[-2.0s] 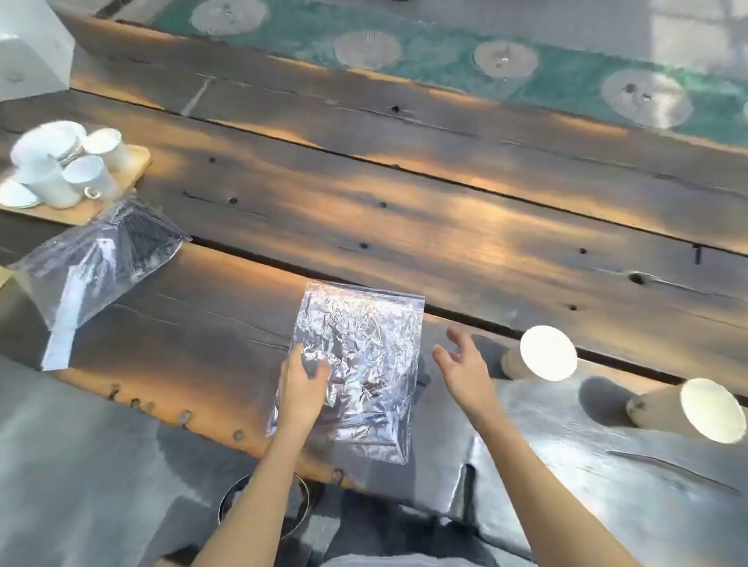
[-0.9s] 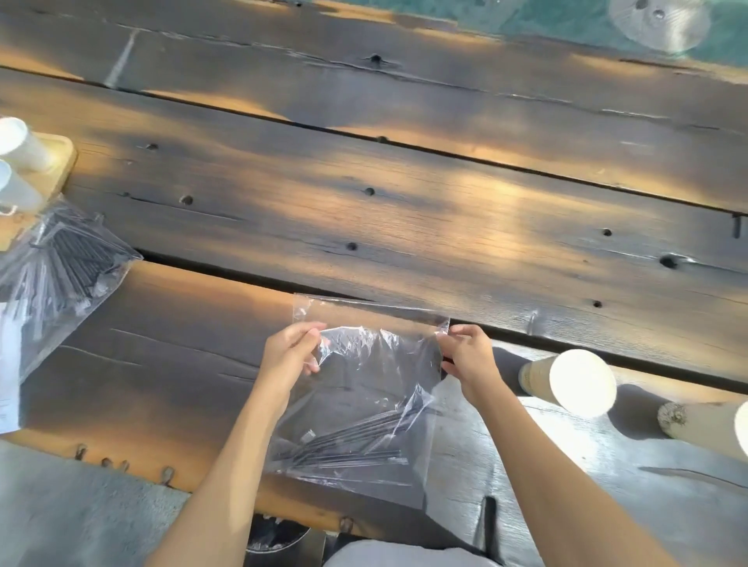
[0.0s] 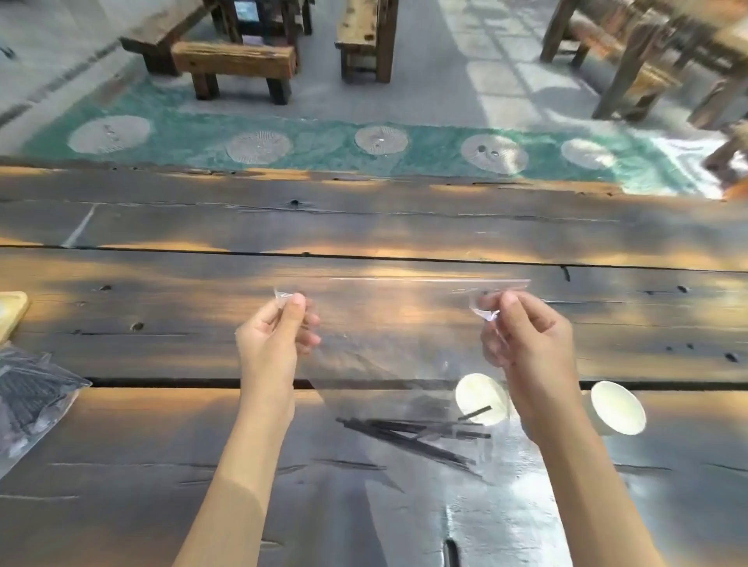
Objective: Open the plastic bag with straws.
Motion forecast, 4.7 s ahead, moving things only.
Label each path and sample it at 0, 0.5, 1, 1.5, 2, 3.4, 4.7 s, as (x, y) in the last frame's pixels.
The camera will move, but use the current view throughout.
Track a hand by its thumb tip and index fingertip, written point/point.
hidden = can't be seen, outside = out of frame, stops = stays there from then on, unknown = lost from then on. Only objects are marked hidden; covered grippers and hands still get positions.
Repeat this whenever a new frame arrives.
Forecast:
clear plastic bag: (400, 368) (409, 349) (454, 372) (441, 472) (451, 456) (471, 442) (436, 457)
bunch of unwrapped black straws: (415, 437) (414, 438) hidden hidden hidden (443, 500) (438, 510)
bunch of plastic-wrapped straws: (411, 442) (409, 442) hidden hidden hidden (443, 504) (433, 514)
left hand: (293, 296)/(311, 304) (289, 276)/(298, 273) (442, 315)/(430, 314) (479, 383)/(466, 366) (462, 352)/(482, 355) (462, 352)/(450, 365) (472, 405)/(448, 318)
right hand: (503, 295)/(478, 306) (556, 271)/(542, 300) (458, 312)/(447, 289) (467, 316)/(494, 312) (454, 357)/(461, 346) (472, 350)/(483, 340) (447, 363)/(474, 381)

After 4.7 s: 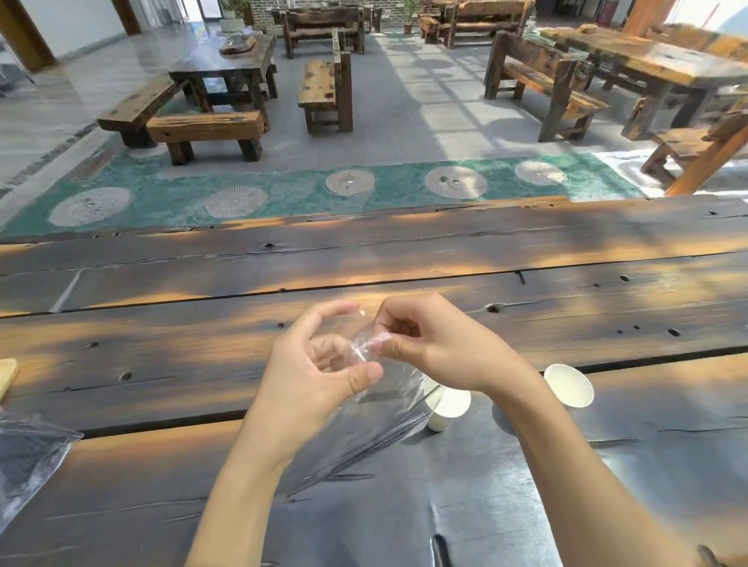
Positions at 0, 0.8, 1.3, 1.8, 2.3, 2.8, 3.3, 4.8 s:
clear plastic bag: (365, 412) (367, 423) (353, 412) (358, 363) (375, 325) (359, 357) (356, 364) (348, 351)
bunch of unwrapped black straws: (368, 450) (389, 456) (351, 459) (383, 418) (416, 358) (402, 396) (403, 405) (397, 432)
bunch of plastic-wrapped straws: (365, 454) (383, 463) (346, 465) (380, 422) (412, 362) (398, 400) (399, 410) (395, 437)
left hand: (386, 367)/(363, 306) (359, 394)/(371, 342) (335, 392)/(351, 346) (312, 334)/(287, 278) (335, 296)/(336, 263) (321, 256)/(326, 275) (316, 279)/(341, 280) (241, 283)/(246, 280)
right hand: (370, 342)/(388, 350) (355, 347)/(364, 339) (383, 309)/(384, 292) (428, 291)/(425, 300) (433, 250)/(426, 265) (432, 253)/(434, 282) (416, 267)/(411, 289) (432, 295)/(420, 311)

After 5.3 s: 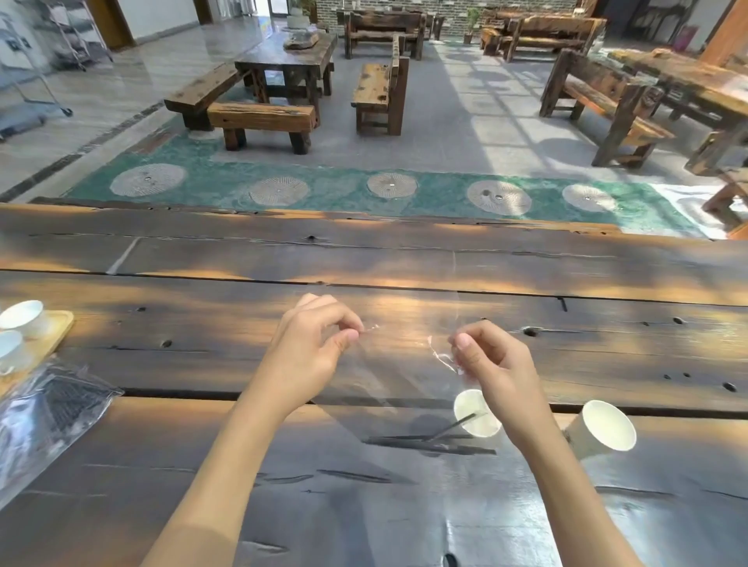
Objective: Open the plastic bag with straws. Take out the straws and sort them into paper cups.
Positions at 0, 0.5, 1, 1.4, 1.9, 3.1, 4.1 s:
clear plastic bag: (400, 380) (374, 383) (446, 448) (388, 507) (390, 520) (418, 515) (402, 478)
bunch of unwrapped black straws: (430, 442) (351, 431) (362, 440) (368, 445) (367, 459) (383, 462) (386, 440)
bunch of plastic-wrapped straws: (430, 445) (398, 446) (379, 447) (368, 447) (368, 462) (383, 466) (387, 444)
left hand: (355, 333)/(363, 335) (356, 357)/(377, 364) (416, 428)/(442, 427) (339, 466)/(346, 448) (357, 464)/(356, 463) (369, 475)/(370, 476) (317, 451)/(326, 461)
right hand: (455, 334)/(452, 347) (407, 363)/(378, 373) (424, 457)/(410, 447) (439, 451)/(417, 458) (396, 479)/(387, 470) (369, 470)/(375, 477) (375, 425)/(378, 439)

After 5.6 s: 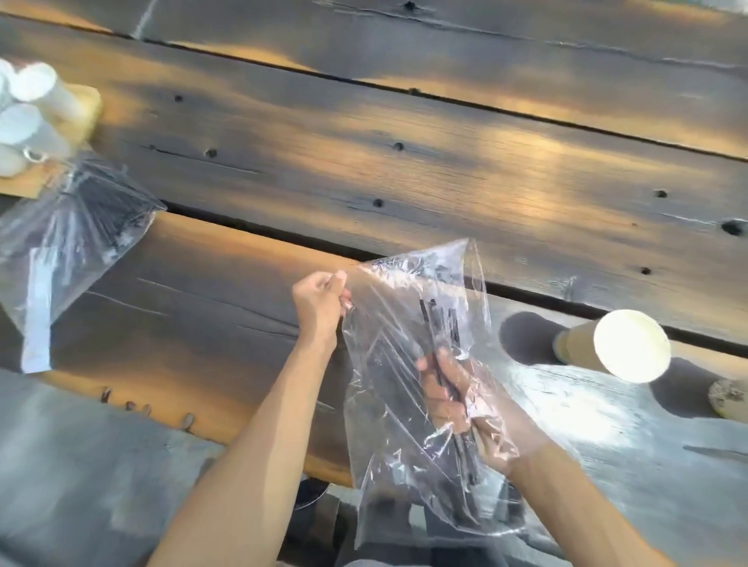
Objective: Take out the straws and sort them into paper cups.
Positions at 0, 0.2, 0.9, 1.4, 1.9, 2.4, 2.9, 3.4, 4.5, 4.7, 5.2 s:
clear plastic bag: (418, 386) (420, 371) (421, 342) (294, 307) (295, 300) (294, 306) stops
bunch of unwrapped black straws: (450, 386) (445, 382) (473, 373) (496, 361) (473, 343) (473, 349) (473, 349) (473, 349) (429, 351) stops
bunch of plastic-wrapped straws: (453, 389) (446, 384) (506, 385) (511, 366) (488, 344) (503, 345) (503, 345) (503, 345) (503, 345) (503, 345) (485, 328)
left hand: (341, 278)/(348, 290) (331, 276)/(340, 287) (352, 254)/(350, 279) (214, 303)/(215, 311) (246, 327)/(231, 310) (430, 358)/(431, 359) (423, 357)/(426, 362) (434, 354)/(444, 370) (419, 334)/(433, 342) (413, 335)/(429, 339) (422, 345)/(432, 338)
right hand: (417, 362)/(398, 383) (413, 365)/(410, 377) (425, 357)/(439, 376) (468, 341)/(469, 346) (460, 345)/(468, 345) (505, 369)/(497, 362) (493, 366)/(497, 380) (439, 374)/(441, 381) (445, 351)/(444, 367) (466, 355)/(462, 356) (476, 351)/(482, 351)

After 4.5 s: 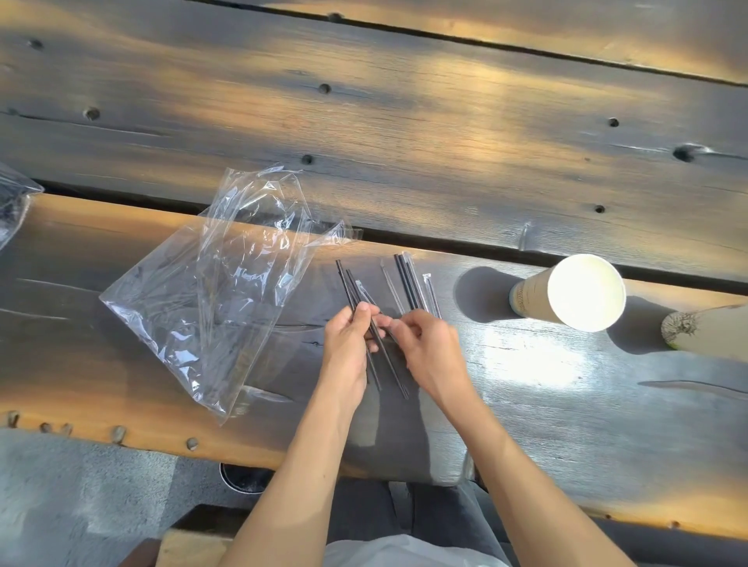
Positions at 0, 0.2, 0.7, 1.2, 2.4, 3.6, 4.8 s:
bunch of unwrapped black straws: (367, 327) (364, 328) (367, 329) (373, 328) (409, 315) (717, 300) (607, 287)
bunch of plastic-wrapped straws: (421, 302) (421, 302) (428, 294) (438, 321) stops
left hand: (364, 306)/(380, 312) (359, 307)/(376, 309) (370, 316)/(380, 308) (373, 311)/(382, 303) (456, 296)/(450, 338) (539, 282)/(543, 278) (397, 347)/(372, 317)
right hand: (394, 320)/(394, 337) (418, 321)/(415, 322) (429, 316)/(436, 314) (434, 323)/(433, 327) (469, 350)/(467, 360) (737, 285)/(736, 291) (592, 320)/(579, 307)

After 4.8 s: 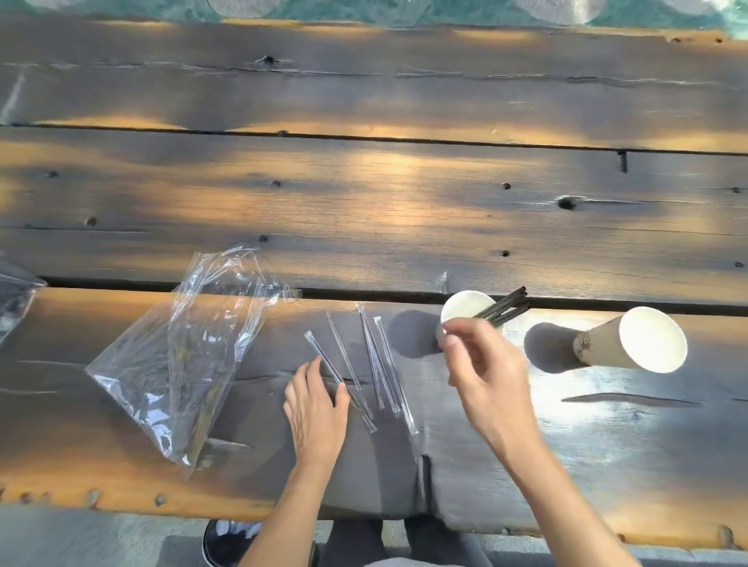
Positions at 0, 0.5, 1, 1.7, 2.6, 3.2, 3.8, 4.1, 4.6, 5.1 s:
bunch of plastic-wrapped straws: (372, 371) (359, 374) (359, 379) (419, 379) (435, 382) (529, 413) outside (729, 348) (672, 346) (688, 342)
left hand: (341, 388)/(319, 363) (336, 373)/(334, 359) (346, 386)/(352, 370) (415, 351)/(433, 366) (440, 388)/(442, 375) (437, 432)/(434, 380) (520, 448)/(504, 378) (535, 439)/(520, 372) stops
right hand: (449, 340)/(440, 331) (383, 368)/(370, 373) (351, 380)/(358, 375) (414, 389)/(409, 391) (417, 387)/(408, 385) (516, 407)/(514, 403) outside (715, 343)/(717, 339) (672, 341)/(672, 339) (715, 327)/(717, 321)

